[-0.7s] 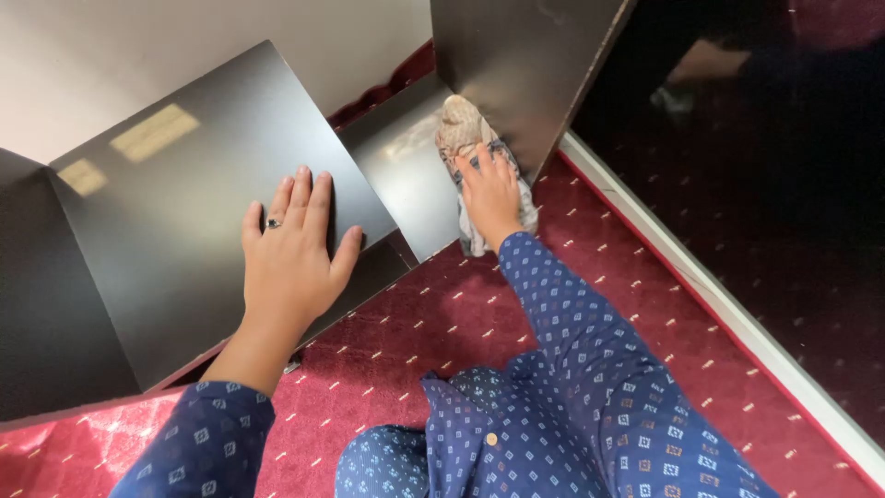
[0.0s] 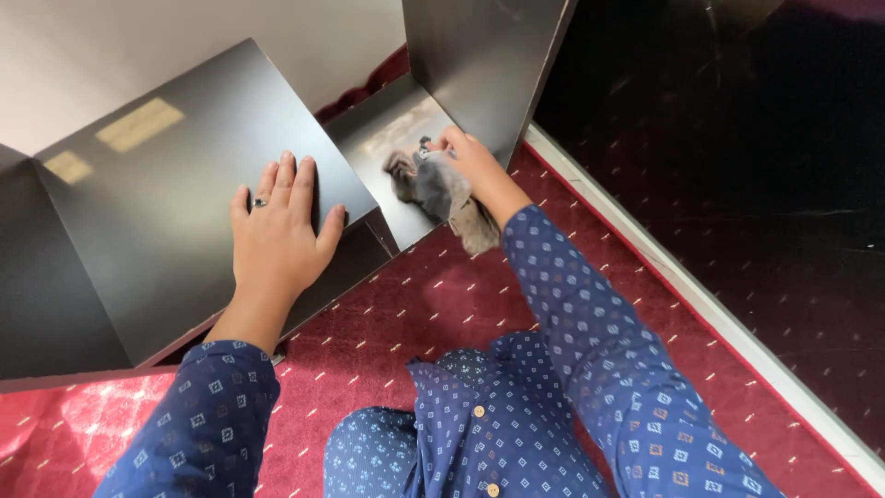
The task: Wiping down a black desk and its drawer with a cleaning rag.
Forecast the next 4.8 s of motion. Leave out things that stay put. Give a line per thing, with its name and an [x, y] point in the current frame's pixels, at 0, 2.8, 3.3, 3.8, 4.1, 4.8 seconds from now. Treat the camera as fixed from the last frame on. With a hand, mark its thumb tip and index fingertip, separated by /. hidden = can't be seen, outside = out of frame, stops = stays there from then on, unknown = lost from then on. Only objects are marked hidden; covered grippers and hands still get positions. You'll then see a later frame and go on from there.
grey and beige cleaning rag: [442, 194] [465, 186] [434, 186] [402, 185] [403, 196] [388, 163]
left hand: [337, 210]/[303, 159] [360, 202]/[337, 155] [376, 198]/[348, 149] [358, 197]/[331, 153] [350, 194]/[324, 149] [363, 194]/[335, 145]
right hand: [436, 165]/[436, 154] [485, 191]/[470, 164] unknown

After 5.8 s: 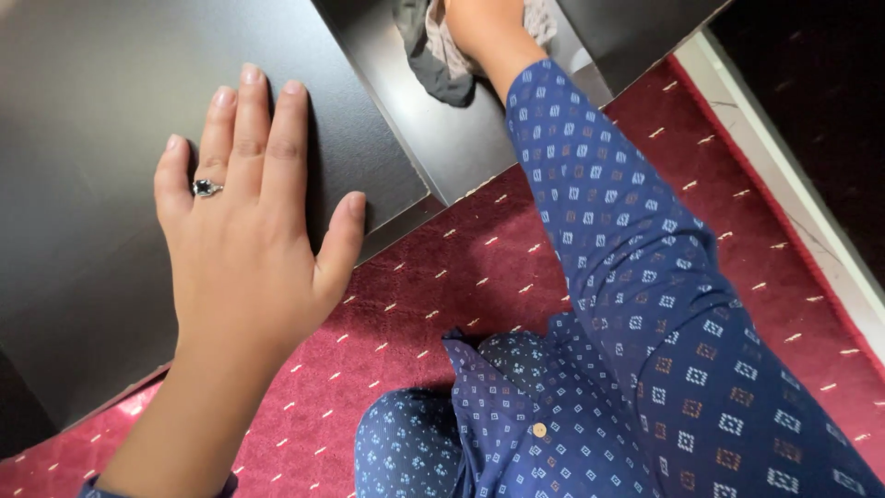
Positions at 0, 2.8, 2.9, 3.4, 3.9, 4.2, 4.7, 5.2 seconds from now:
grey and beige cleaning rag: hidden [264, 328] [278, 339] [288, 294] [304, 273] [300, 295] [314, 378] outside
left hand: [351, 196]/[282, 88] outside/[310, 491] outside/[310, 492] outside/[313, 489] [370, 496]/[318, 488] [365, 486]/[313, 480] [288, 496]/[234, 495] outside

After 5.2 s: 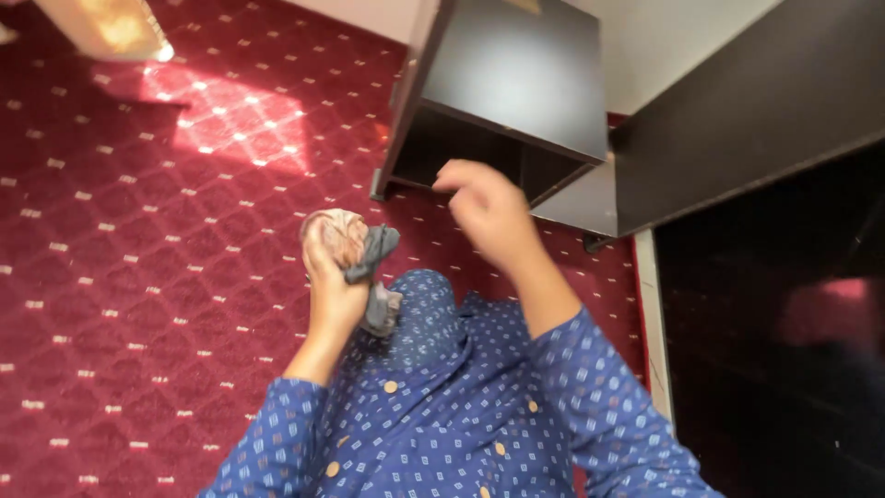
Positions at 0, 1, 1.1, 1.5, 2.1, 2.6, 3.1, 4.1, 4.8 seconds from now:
grey and beige cleaning rag: [355, 263] [296, 242] [300, 244] [300, 230] [306, 234] [307, 237] [300, 231] [312, 228] [332, 135]
left hand: [365, 267]/[317, 220] [365, 227]/[369, 196] [368, 231]/[365, 193] [369, 208]/[372, 172] [365, 249]/[356, 210] [366, 240]/[365, 201] [360, 237]/[361, 200] [367, 238]/[369, 204] [403, 79]/[414, 44]
right hand: [462, 201]/[444, 183] [473, 62]/[487, 39] [465, 68]/[479, 42] [457, 76]/[472, 59] [451, 79]/[472, 42] [446, 82]/[468, 47] [447, 87]/[472, 48] [461, 78]/[482, 47] [455, 93]/[483, 48]

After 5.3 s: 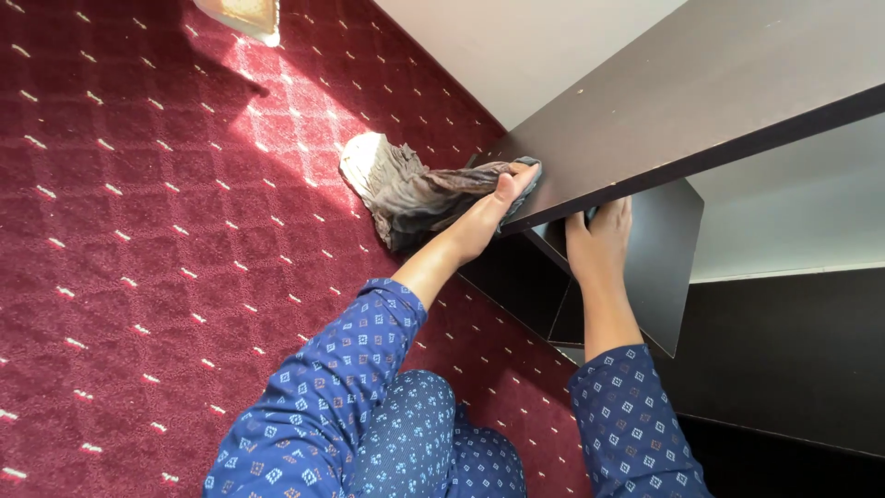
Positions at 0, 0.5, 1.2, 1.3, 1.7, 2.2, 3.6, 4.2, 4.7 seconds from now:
grey and beige cleaning rag: [422, 191] [423, 203] [555, 417] [513, 368] [314, 384] [333, 348] [315, 388] outside [216, 230]
left hand: [500, 178]/[531, 172] [459, 203]/[493, 195] [404, 352]/[361, 251] [398, 345]/[392, 276] unknown
right hand: [570, 198]/[610, 174] [635, 235]/[636, 219] [716, 409]/[667, 367] [753, 483]/[688, 424] [454, 342]/[448, 269] [505, 235]/[460, 168] outside/[453, 373] outside/[604, 476] [587, 391]/[614, 263]

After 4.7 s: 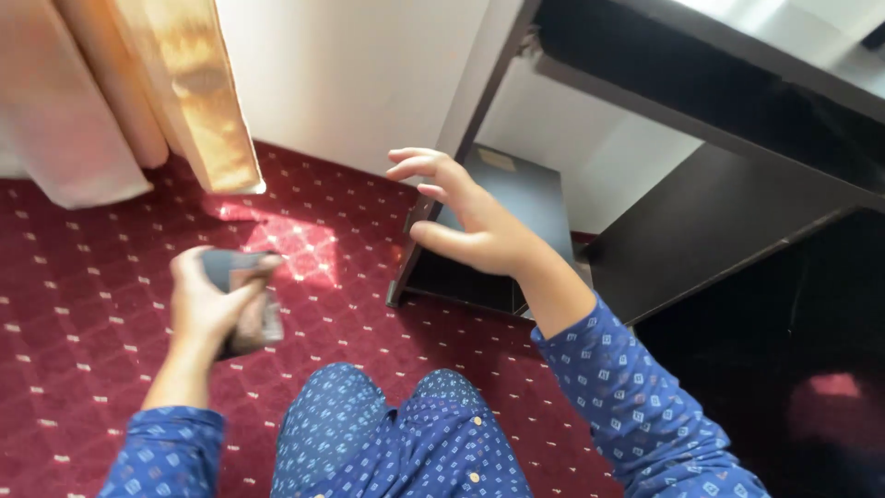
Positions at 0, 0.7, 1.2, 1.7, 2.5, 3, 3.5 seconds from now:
grey and beige cleaning rag: [242, 297] [212, 463] hidden hidden [677, 51] [642, 132] [616, 76]
left hand: [267, 285]/[206, 250] [225, 461]/[167, 460] unknown
right hand: [416, 236]/[395, 180] [320, 250]/[315, 245] [431, 239]/[428, 230] [708, 160]/[710, 150] [774, 5]/[769, 11] [761, 18]/[762, 15] [761, 19]/[765, 12]

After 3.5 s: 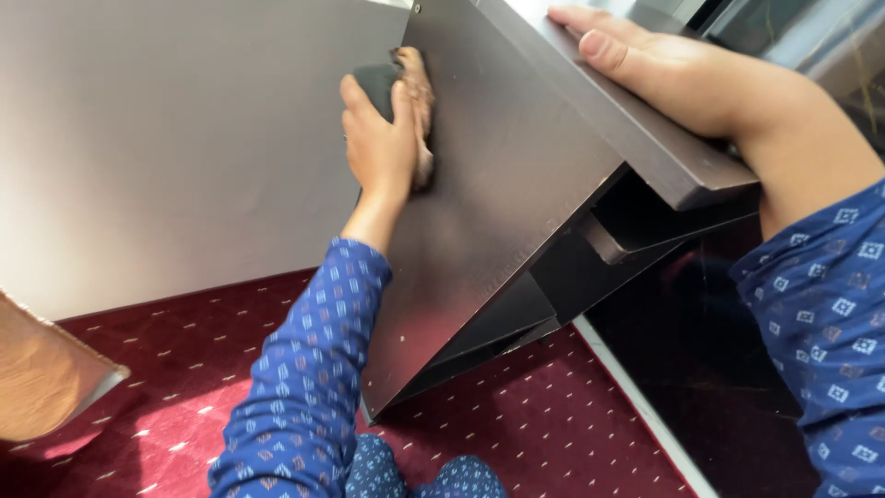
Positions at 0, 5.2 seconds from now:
grey and beige cleaning rag: [398, 111] [399, 297]
left hand: [408, 94]/[355, 78] [400, 284]/[368, 268]

